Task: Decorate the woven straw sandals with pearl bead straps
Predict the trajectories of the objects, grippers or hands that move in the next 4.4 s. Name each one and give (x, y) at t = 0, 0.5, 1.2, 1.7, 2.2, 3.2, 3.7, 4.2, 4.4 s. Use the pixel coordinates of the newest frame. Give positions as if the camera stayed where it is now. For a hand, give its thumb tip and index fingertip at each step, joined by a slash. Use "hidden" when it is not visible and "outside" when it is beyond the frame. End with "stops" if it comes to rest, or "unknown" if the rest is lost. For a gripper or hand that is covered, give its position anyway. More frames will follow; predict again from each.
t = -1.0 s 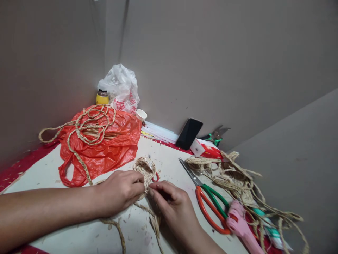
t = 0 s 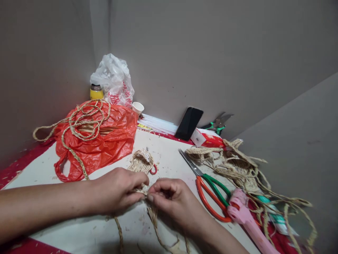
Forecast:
woven straw sandal with pearl beads: (140, 166) (140, 166) (140, 166) (135, 171) (135, 170) (137, 174) stops
long braided straw rope: (145, 191) (122, 182) (121, 187) (123, 188) (124, 187) (123, 187) (124, 189) (123, 193) (121, 198)
left hand: (140, 194)/(141, 194) (112, 186)/(108, 188) (115, 169)/(117, 178) (120, 169)/(120, 174) (118, 176)/(127, 173) (132, 224)/(136, 224) (119, 195)/(113, 195) (115, 199)/(114, 197) (106, 204)/(107, 209)
right hand: (149, 197)/(149, 203) (149, 186)/(151, 194) (147, 190)/(139, 189) (147, 185)/(139, 186) (148, 185)/(139, 184) (152, 184)/(145, 185) (152, 186)/(144, 186) stops

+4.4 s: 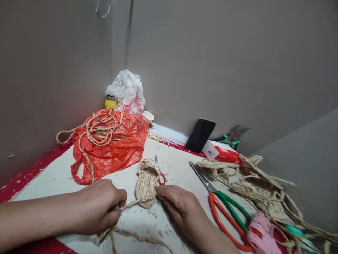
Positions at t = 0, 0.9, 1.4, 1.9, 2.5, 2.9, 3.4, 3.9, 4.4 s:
long braided straw rope: (131, 204) (140, 201) (140, 200) (142, 203) (139, 199) (139, 202) (137, 196) stops
left hand: (116, 208)/(117, 213) (127, 195)/(131, 203) (135, 188)/(134, 197) (137, 190)/(141, 198) (135, 186)/(137, 195) (132, 190)/(133, 197) (133, 190)/(132, 196) (136, 195)/(135, 195) (138, 192)/(129, 196)

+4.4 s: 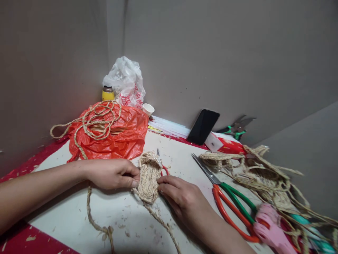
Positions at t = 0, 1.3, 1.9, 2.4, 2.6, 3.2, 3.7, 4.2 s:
woven straw sandal with pearl beads: (149, 177) (151, 179) (150, 177) (150, 176) (150, 175) (150, 176) (153, 170) (152, 175)
long braided straw rope: (138, 193) (142, 195) (150, 202) (150, 198) (151, 198) (149, 198) (159, 203) (156, 190)
left hand: (139, 187)/(130, 192) (141, 185)/(139, 188) (134, 201)/(140, 202) (125, 198)/(138, 199) (126, 198)/(140, 200) (141, 189)/(139, 195) (157, 194)/(164, 196) (158, 193)/(158, 197)
right hand: (165, 189)/(155, 193) (164, 189)/(156, 193) (163, 189)/(156, 194) (162, 189)/(155, 195) (162, 189)/(156, 195) (164, 188)/(158, 193) (166, 193)/(165, 200) (174, 183)/(166, 178)

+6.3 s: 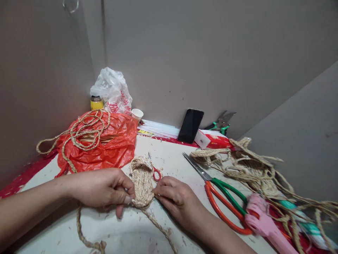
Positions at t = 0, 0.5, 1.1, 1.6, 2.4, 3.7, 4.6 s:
woven straw sandal with pearl beads: (142, 181) (142, 181) (142, 181) (142, 181) (141, 183) (142, 180) (131, 183)
long braided straw rope: (138, 203) (137, 202) (136, 195) (133, 197) (133, 198) (138, 202) (132, 221)
left hand: (136, 204)/(130, 214) (135, 196)/(128, 199) (135, 186)/(137, 190) (126, 186)/(126, 192) (131, 187)/(132, 191) (138, 182)/(132, 172) (146, 197)/(146, 184)
right hand: (158, 193)/(152, 200) (157, 191)/(151, 196) (157, 190)/(151, 197) (157, 191)/(150, 197) (155, 191)/(150, 195) (156, 189)/(149, 193) (154, 201)/(150, 206)

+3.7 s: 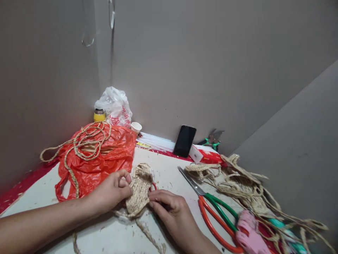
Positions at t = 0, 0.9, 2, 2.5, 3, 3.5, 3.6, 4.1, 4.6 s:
woven straw sandal with pearl beads: (139, 190) (129, 192) (129, 196) (126, 192) (127, 189) (131, 187) (132, 187) (131, 187) (129, 188)
long braided straw rope: (134, 213) (128, 231) (125, 236) (127, 234) (130, 234) (129, 233) (128, 234) (128, 234) (124, 234)
left hand: (135, 192)/(130, 182) (142, 206)/(142, 194) (144, 215)/(146, 198) (142, 208)/(145, 194) (144, 202)/(142, 188) (150, 209)/(145, 196) (149, 207)/(145, 196) (148, 208)/(145, 196) (142, 208)/(140, 200)
right hand: (151, 201)/(145, 204) (149, 211)/(146, 216) (151, 217)/(145, 201) (156, 219)/(145, 210) (146, 215)/(145, 217) (147, 217)/(142, 222) stops

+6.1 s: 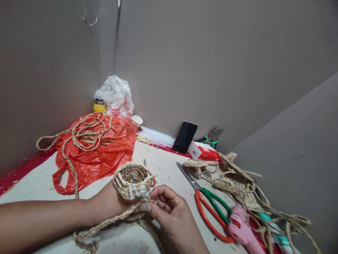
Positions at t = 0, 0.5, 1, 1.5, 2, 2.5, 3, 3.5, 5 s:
woven straw sandal with pearl beads: (134, 186) (132, 185) (134, 193) (135, 192) (135, 191) (133, 189) (137, 189) (135, 191) (131, 188)
long braided straw rope: (120, 217) (119, 210) (121, 224) (121, 227) (121, 225) (118, 217) (119, 225) (117, 222) (116, 213)
left hand: (151, 209)/(147, 199) (149, 201)/(145, 194) (152, 210)/(148, 204) (154, 207)/(153, 201) (151, 206)/(150, 203) (153, 202)/(145, 199) (155, 204)/(148, 202) (156, 198)/(151, 192) (157, 203)/(144, 202)
right hand: (141, 211)/(151, 199) (147, 209)/(149, 202) (144, 210)/(149, 204) (141, 212)/(147, 207) (141, 210)/(148, 207) (139, 206)/(148, 206) (142, 210)/(149, 207) (142, 204)/(150, 203) (146, 201)/(147, 200)

